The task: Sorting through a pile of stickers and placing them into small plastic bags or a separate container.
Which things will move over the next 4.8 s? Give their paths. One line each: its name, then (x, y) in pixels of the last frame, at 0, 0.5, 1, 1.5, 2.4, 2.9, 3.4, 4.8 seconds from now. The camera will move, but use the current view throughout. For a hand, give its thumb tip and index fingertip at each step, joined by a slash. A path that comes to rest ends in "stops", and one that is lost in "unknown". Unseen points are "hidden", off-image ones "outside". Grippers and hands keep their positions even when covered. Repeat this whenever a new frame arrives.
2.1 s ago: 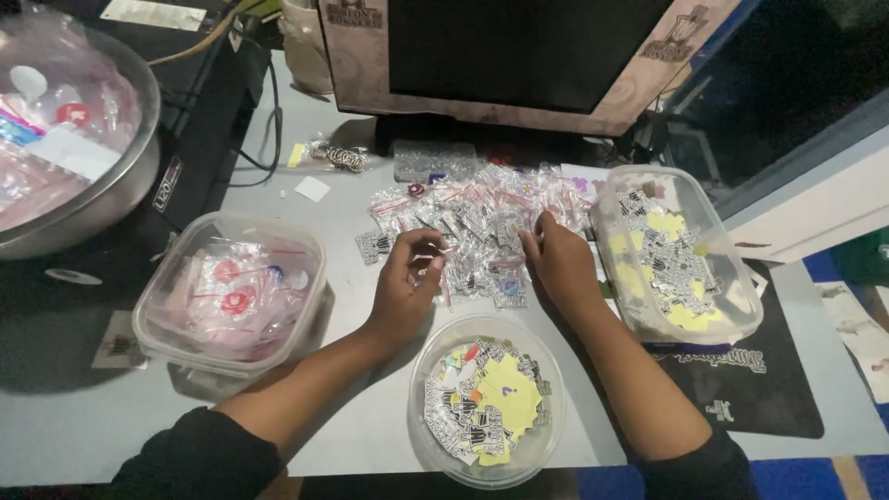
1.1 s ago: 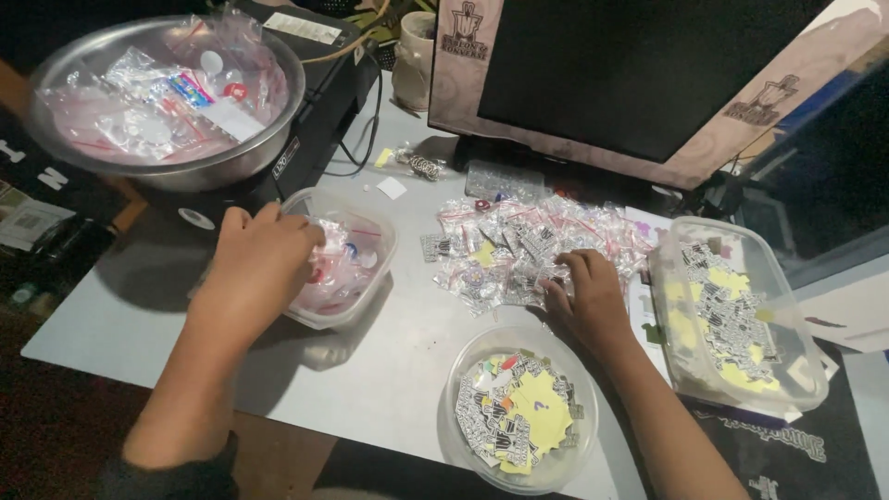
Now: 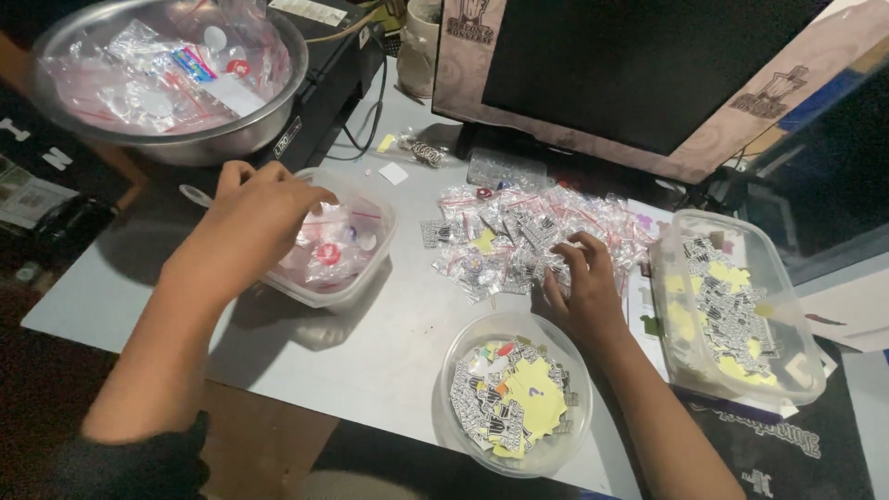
small zip bag with blue button: hidden hidden (528, 247) (525, 277) (508, 274) (510, 278) (518, 272) (512, 291)
left hand: (290, 226)/(318, 211) (268, 220)/(264, 217) (517, 254)/(511, 263) (524, 305)/(543, 255) (521, 296)/(528, 257) (512, 275)/(512, 266) (517, 274)/(519, 256) (525, 291)/(517, 300)
right hand: (550, 270)/(555, 250) (549, 272)/(554, 251) (539, 280)/(535, 269) (532, 281)/(534, 286) (522, 289)/(526, 277) (526, 285)/(531, 278) (528, 281)/(528, 280) (524, 297)/(528, 281)

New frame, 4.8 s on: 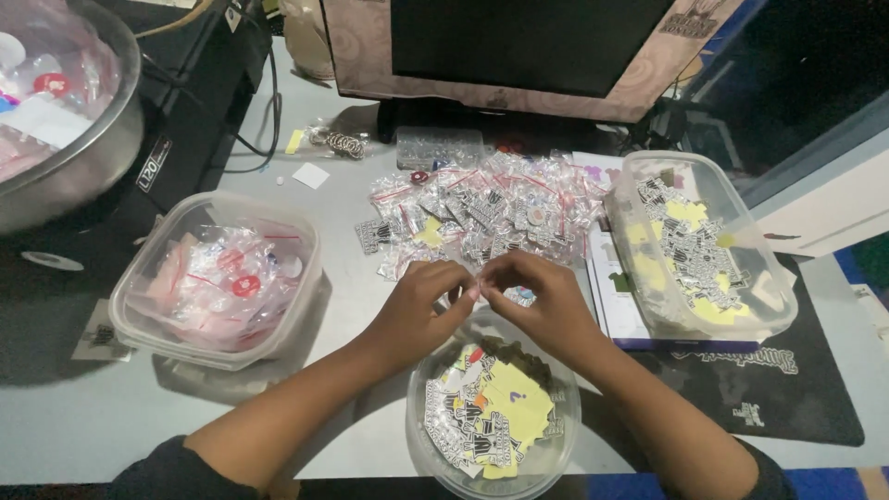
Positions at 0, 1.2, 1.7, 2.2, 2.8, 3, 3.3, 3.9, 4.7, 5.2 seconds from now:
small zip bag with blue button: (467, 292) (459, 266) (460, 280) (454, 283) (439, 271) (431, 261) (433, 258) (450, 273) (468, 291) (483, 314)
black-and-white sticker: hidden hidden hidden hidden hidden hidden (463, 335) (487, 259) (489, 284) hidden
left hand: (481, 291)/(474, 301) (470, 274)/(460, 219) (481, 308)/(472, 252) (475, 295)/(466, 261) (463, 279)/(450, 246) (457, 273)/(441, 238) (458, 273)/(440, 234) (470, 289)/(467, 249) (481, 302)/(477, 267) (491, 325)/(495, 294)
right hand: (481, 296)/(482, 276) (498, 279)/(484, 268) (486, 286)/(479, 269) (501, 277)/(488, 272) (442, 420)/(422, 375) (433, 399)/(421, 351) (454, 349)/(452, 336) (489, 274)/(502, 265) (483, 293)/(480, 267) (491, 309)/(488, 301)

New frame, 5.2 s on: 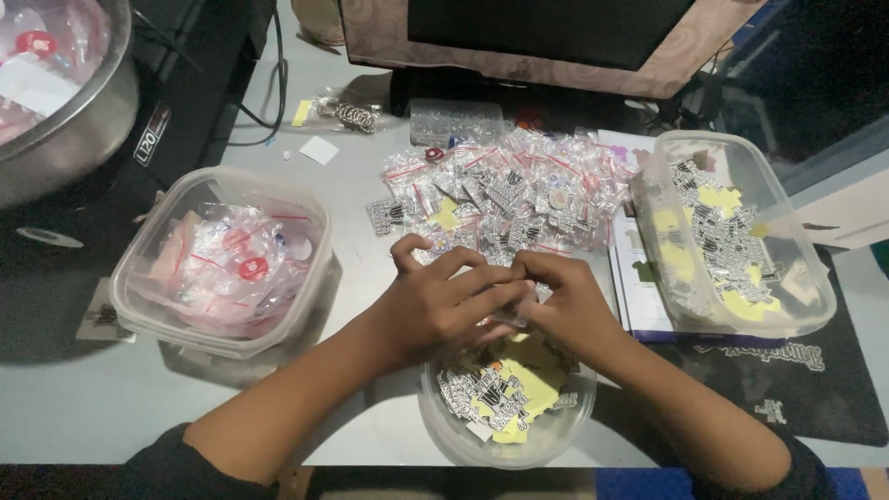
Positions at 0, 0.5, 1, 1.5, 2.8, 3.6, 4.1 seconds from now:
small zip bag with blue button: (506, 306) (500, 296) (472, 271) (443, 233) (477, 259) (485, 269) (492, 289)
black-and-white sticker: hidden hidden hidden hidden (529, 253) (499, 268) hidden
left hand: (514, 319)/(521, 286) (518, 313)/(514, 270) (500, 292)/(486, 238) (462, 242)/(454, 203) (495, 282)/(495, 228) (496, 287)/(502, 248) (506, 309)/(514, 264)
right hand: (512, 299)/(510, 292) (498, 295)/(514, 293) (519, 262)/(503, 247) (467, 376)/(464, 356) (505, 271)/(509, 259) (507, 279)/(517, 270) (506, 285)/(511, 279)

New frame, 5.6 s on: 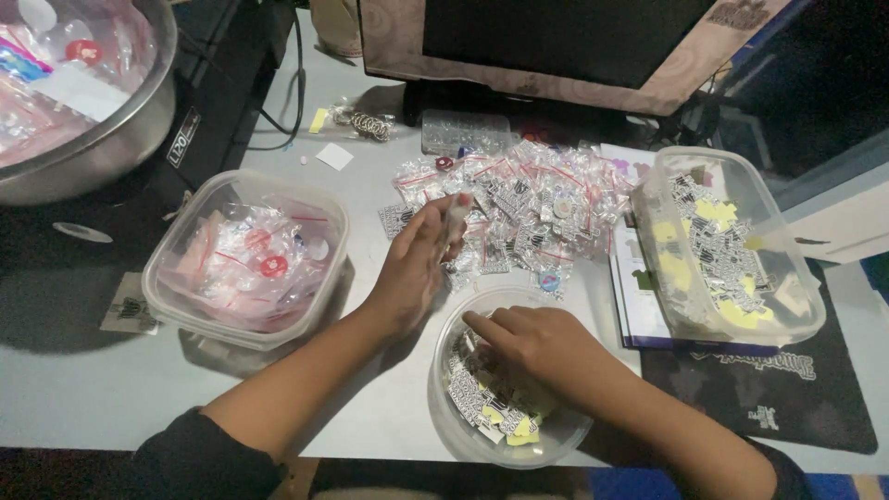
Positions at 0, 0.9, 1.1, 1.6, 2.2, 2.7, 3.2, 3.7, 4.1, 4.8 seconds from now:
small zip bag with blue button: (453, 229) (468, 247) (482, 259) (481, 262) (493, 273) (496, 287) (498, 283) (493, 278) (500, 280) (490, 261)
black-and-white sticker: hidden (516, 296) (527, 248) (530, 269) (523, 287) (535, 284) (529, 277) (524, 268) (528, 271) hidden
left hand: (431, 210)/(468, 198) (495, 276)/(484, 221) (511, 291)/(503, 235) (505, 285)/(500, 231) (510, 295)/(509, 247) (521, 308)/(518, 257) (521, 301)/(516, 251) (518, 295)/(513, 246) (517, 298)/(515, 250) (492, 261)/(488, 246)
right hand: (488, 344)/(475, 321) (521, 287)/(508, 266) (534, 269)/(536, 257) (540, 251)/(520, 253) (513, 276)/(518, 264) (519, 286)/(518, 266) (507, 273)/(520, 269) (508, 288)/(500, 267) (518, 281)/(512, 270) (515, 261)/(506, 253)

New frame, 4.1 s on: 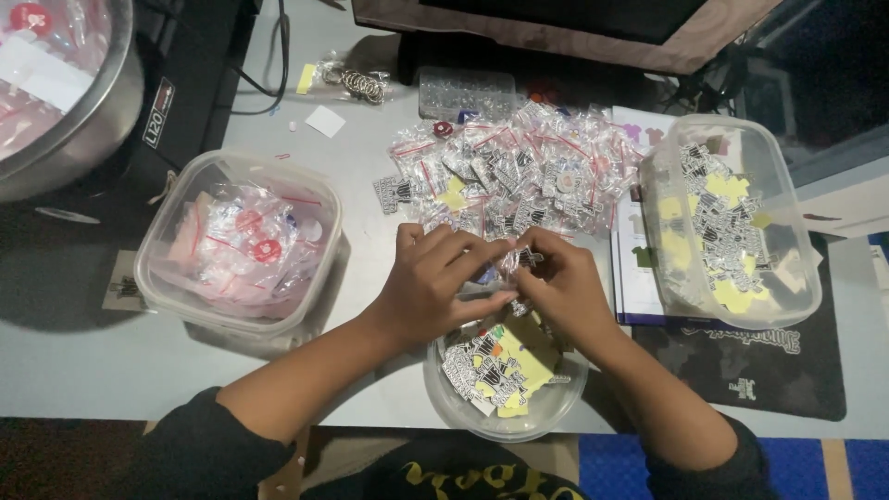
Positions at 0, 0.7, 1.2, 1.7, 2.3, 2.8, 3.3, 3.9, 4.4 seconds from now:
small zip bag with blue button: (495, 271) (487, 252) (490, 253) (493, 254) (495, 249) (498, 256) (500, 253) (505, 249) (495, 229)
left hand: (510, 292)/(511, 245) (487, 253)/(483, 236) (485, 249)/(483, 238) (487, 257)/(485, 241) (483, 251)/(480, 232) (485, 256)/(489, 239) (486, 256)/(489, 237) (492, 269)/(491, 243) (471, 239)/(475, 242)
right hand: (513, 270)/(507, 259) (510, 252)/(502, 243) (508, 261)/(503, 251) (504, 263)/(504, 255) (517, 261)/(521, 248) (509, 270)/(526, 257) (516, 261)/(523, 252) (511, 271)/(523, 253) (534, 234)/(531, 221)

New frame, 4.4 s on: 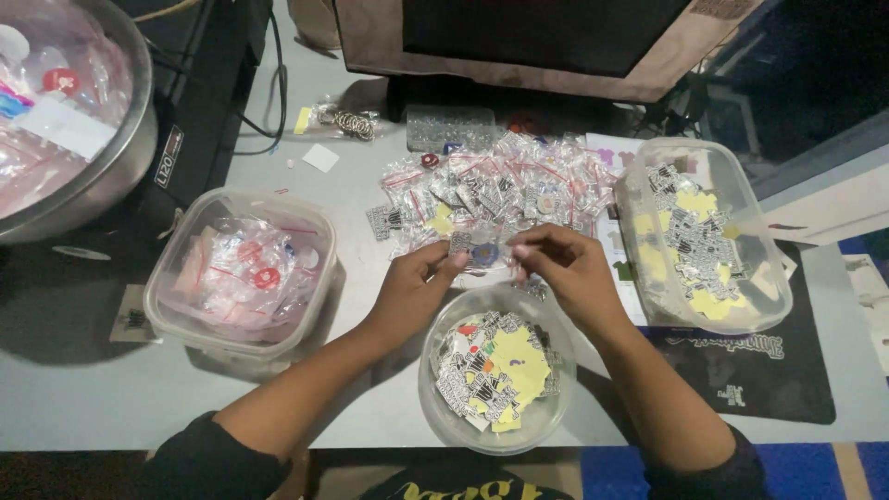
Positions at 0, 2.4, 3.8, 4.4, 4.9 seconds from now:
small zip bag with blue button: (483, 251) (546, 209) stops
small zip bag with red button: hidden (207, 290) (506, 269) (519, 263) (503, 282)
left hand: (457, 260)/(462, 263) outside (480, 278)/(468, 279) (479, 299)/(476, 236) (506, 283)/(506, 273)
right hand: (514, 252)/(511, 240) (201, 253)/(194, 246) (550, 244)/(546, 248) (552, 280)/(541, 273) (526, 290)/(540, 251)

